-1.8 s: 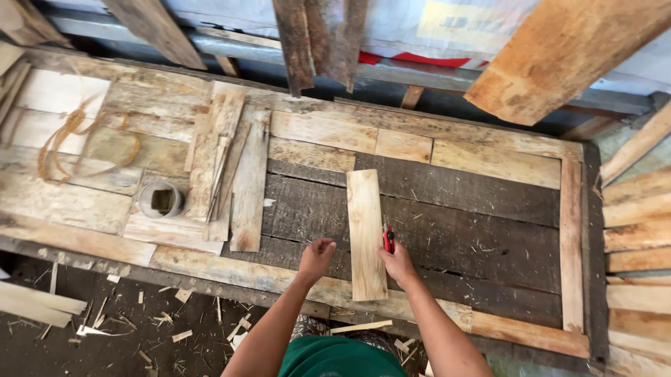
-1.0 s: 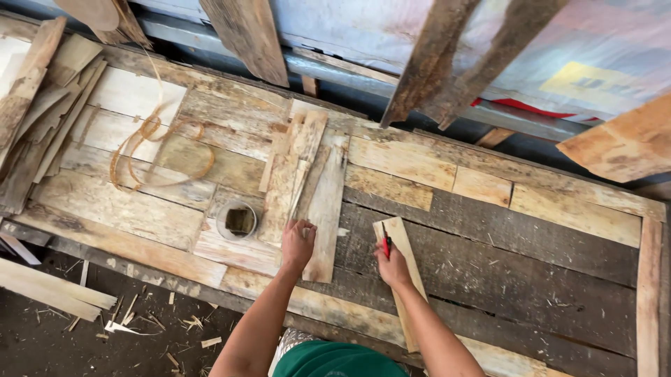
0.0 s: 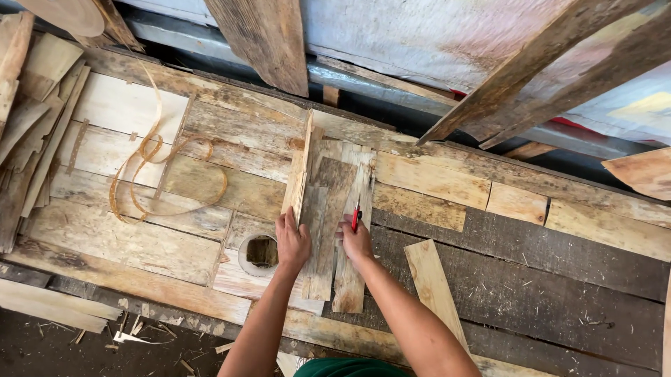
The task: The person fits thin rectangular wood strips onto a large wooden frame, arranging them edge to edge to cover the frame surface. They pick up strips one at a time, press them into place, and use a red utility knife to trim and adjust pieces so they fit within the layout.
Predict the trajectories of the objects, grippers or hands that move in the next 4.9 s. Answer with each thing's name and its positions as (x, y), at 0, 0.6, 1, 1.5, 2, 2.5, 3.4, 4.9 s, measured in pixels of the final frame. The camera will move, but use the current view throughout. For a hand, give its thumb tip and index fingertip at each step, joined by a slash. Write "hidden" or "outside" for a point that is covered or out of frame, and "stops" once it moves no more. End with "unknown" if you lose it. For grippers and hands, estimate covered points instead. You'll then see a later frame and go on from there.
red utility knife: (355, 218) (376, 225) (372, 225) (410, 239) (461, 284) (520, 304) (567, 262) (639, 273)
long grey-stained wood strip: (354, 230) (352, 230) (348, 231) (382, 248) (445, 272) (509, 295) (555, 259) (622, 267)
short brown mottled wood strip: (295, 204) (298, 211) (300, 209) (301, 219) stops
long narrow speckled wood strip: (303, 168) (311, 163) (316, 162) stops
left hand: (301, 226)/(288, 206) (332, 245)/(305, 205) (331, 241)/(309, 203) (345, 228)/(333, 213) (379, 248)/(377, 243) (442, 272)/(439, 267) (488, 245)/(484, 238) (561, 259)/(557, 247)
right hand: (345, 225)/(344, 217) (368, 230)/(374, 224) (360, 232)/(366, 233) (400, 241)/(402, 240) (447, 298)/(465, 276) (513, 324)/(532, 285) (560, 277)/(578, 248) (633, 280)/(655, 268)

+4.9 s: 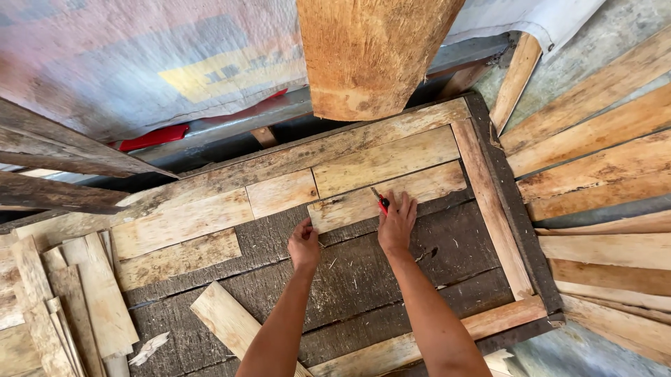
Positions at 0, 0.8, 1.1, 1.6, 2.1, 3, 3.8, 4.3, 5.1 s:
red utility knife: (382, 203) (386, 201) (386, 200) (386, 201) (388, 202) (345, 272) (251, 324) (239, 326) (109, 354)
left hand: (314, 231)/(310, 221) (319, 229)/(312, 216) (320, 228)/(312, 216) (319, 229)/(314, 218) (321, 229)/(313, 217) (265, 317)/(262, 305) (175, 375)/(176, 371) outside outside
right hand: (381, 212)/(390, 191) (383, 207)/(395, 188) (383, 207)/(395, 188) (384, 208)/(396, 189) (384, 207)/(397, 188) (340, 278)/(348, 258) (244, 331)/(255, 325) (229, 332)/(245, 329) (98, 365)/(111, 363)

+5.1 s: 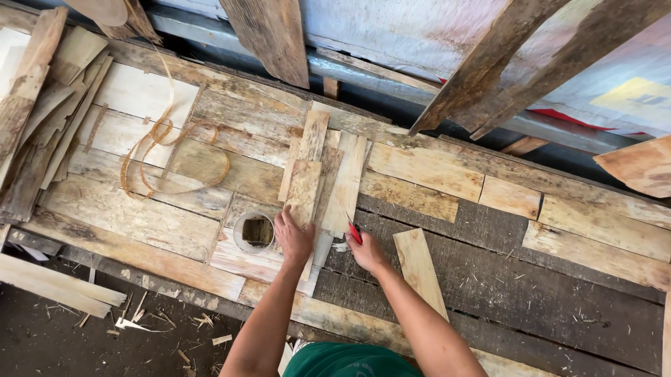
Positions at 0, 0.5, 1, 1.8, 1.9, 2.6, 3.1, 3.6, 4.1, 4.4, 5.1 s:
red utility knife: (354, 232) (378, 243) (397, 246) (455, 282) (457, 284) (503, 286) (543, 267) (541, 264) (488, 262) (429, 238) (410, 240)
short brown mottled wood strip: (301, 204) (299, 203) (373, 236) (398, 265) (395, 263) (439, 253) (481, 232) (482, 236) (422, 262) (464, 266) (464, 266)
short pale wood strip: hidden hidden (298, 211) (298, 211) (298, 211) (298, 211) (298, 211) (298, 211) (298, 211) (305, 205) (351, 220)
wide cream wood strip: hidden hidden (308, 168) (308, 168) (308, 168) (308, 168) (308, 168) (308, 168) (308, 168) (312, 166) (376, 195)
left hand: (312, 224)/(287, 205) (313, 223)/(290, 202) (364, 271)/(359, 238) (358, 257)/(362, 248) (358, 254)/(355, 244) (396, 241)/(395, 234) (441, 224)/(444, 210) (447, 215)/(442, 220) (380, 230)/(371, 237) (327, 217)/(310, 201) (355, 243)/(339, 208)
right hand: (347, 235)/(348, 239) (367, 244)/(366, 246) (382, 240)/(383, 244) (441, 274)/(445, 268) (443, 277)/(445, 272) (487, 276)/(490, 274) (525, 260)/(529, 257) (525, 257)/(527, 256) (476, 258)/(474, 260) (420, 236)/(418, 235) (400, 236)/(400, 232)

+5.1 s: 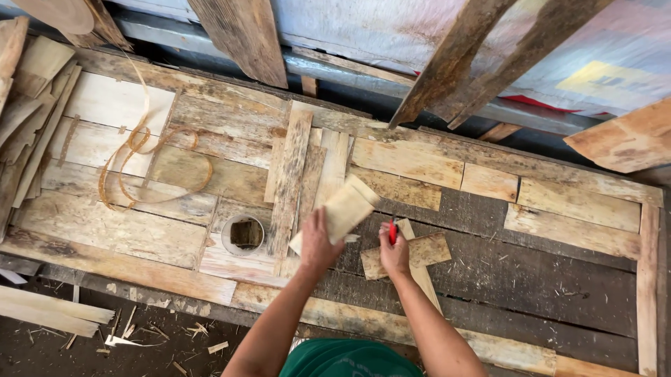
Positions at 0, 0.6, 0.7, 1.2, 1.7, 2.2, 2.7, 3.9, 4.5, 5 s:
red utility knife: (392, 232) (454, 267) (469, 275) (508, 284) (525, 267) (529, 237) (529, 235) (531, 236) stops
short pale wood strip: (335, 218) (400, 256) (415, 251) (435, 253) (452, 242) (463, 217) stops
wide cream wood strip: (359, 191) (354, 263) (349, 268) (353, 262) stops
left hand: (339, 241)/(319, 207) (407, 287)/(401, 243) (410, 274)/(393, 233) (423, 258)/(417, 249) (441, 241)/(439, 237) (458, 214)/(453, 203) (459, 213)/(454, 200) (461, 218)/(457, 198) (459, 218)/(456, 199) (451, 212)/(455, 201)
right hand: (382, 230)/(382, 225) (436, 264)/(436, 264) (454, 267)/(453, 268) (500, 276)/(494, 276) (509, 262)/(511, 261) (516, 234)/(517, 234) (518, 230)/(520, 231) (517, 230)/(520, 231) (518, 230)/(520, 231) (523, 232)/(523, 232)

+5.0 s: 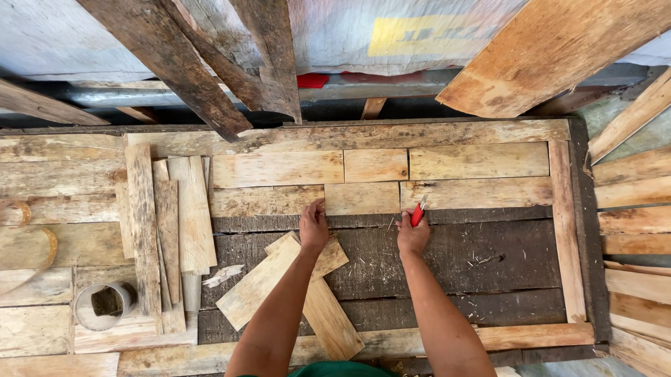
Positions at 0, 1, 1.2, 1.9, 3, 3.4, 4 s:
red utility knife: (417, 215) (415, 221) (412, 220) (404, 223) (342, 217) stops
left hand: (319, 215)/(322, 200) (326, 215)/(350, 201) (329, 218)/(351, 200) (326, 206)/(347, 200) stops
right hand: (405, 211)/(406, 210) (405, 219)/(404, 217) (402, 220)/(401, 218) (403, 223)/(401, 221) (353, 220)/(341, 212) stops

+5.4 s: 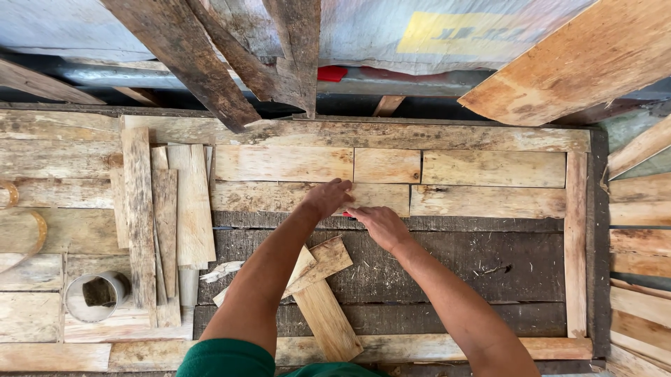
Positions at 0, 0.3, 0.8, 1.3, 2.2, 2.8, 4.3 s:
red utility knife: (349, 215) (349, 215) (349, 214) (346, 214) (347, 212) (350, 212) (370, 212)
left hand: (328, 205)/(355, 200) (328, 205)/(354, 200) (331, 205)/(354, 199) (330, 205)/(355, 200) (331, 205)/(352, 201) (329, 205)/(353, 200) (342, 211)/(356, 197)
right hand: (370, 219)/(348, 208) (369, 218)/(349, 208) (367, 220)/(349, 209) (369, 220)/(347, 208) (370, 220)/(349, 206) (373, 219)/(353, 206) (388, 219)/(370, 207)

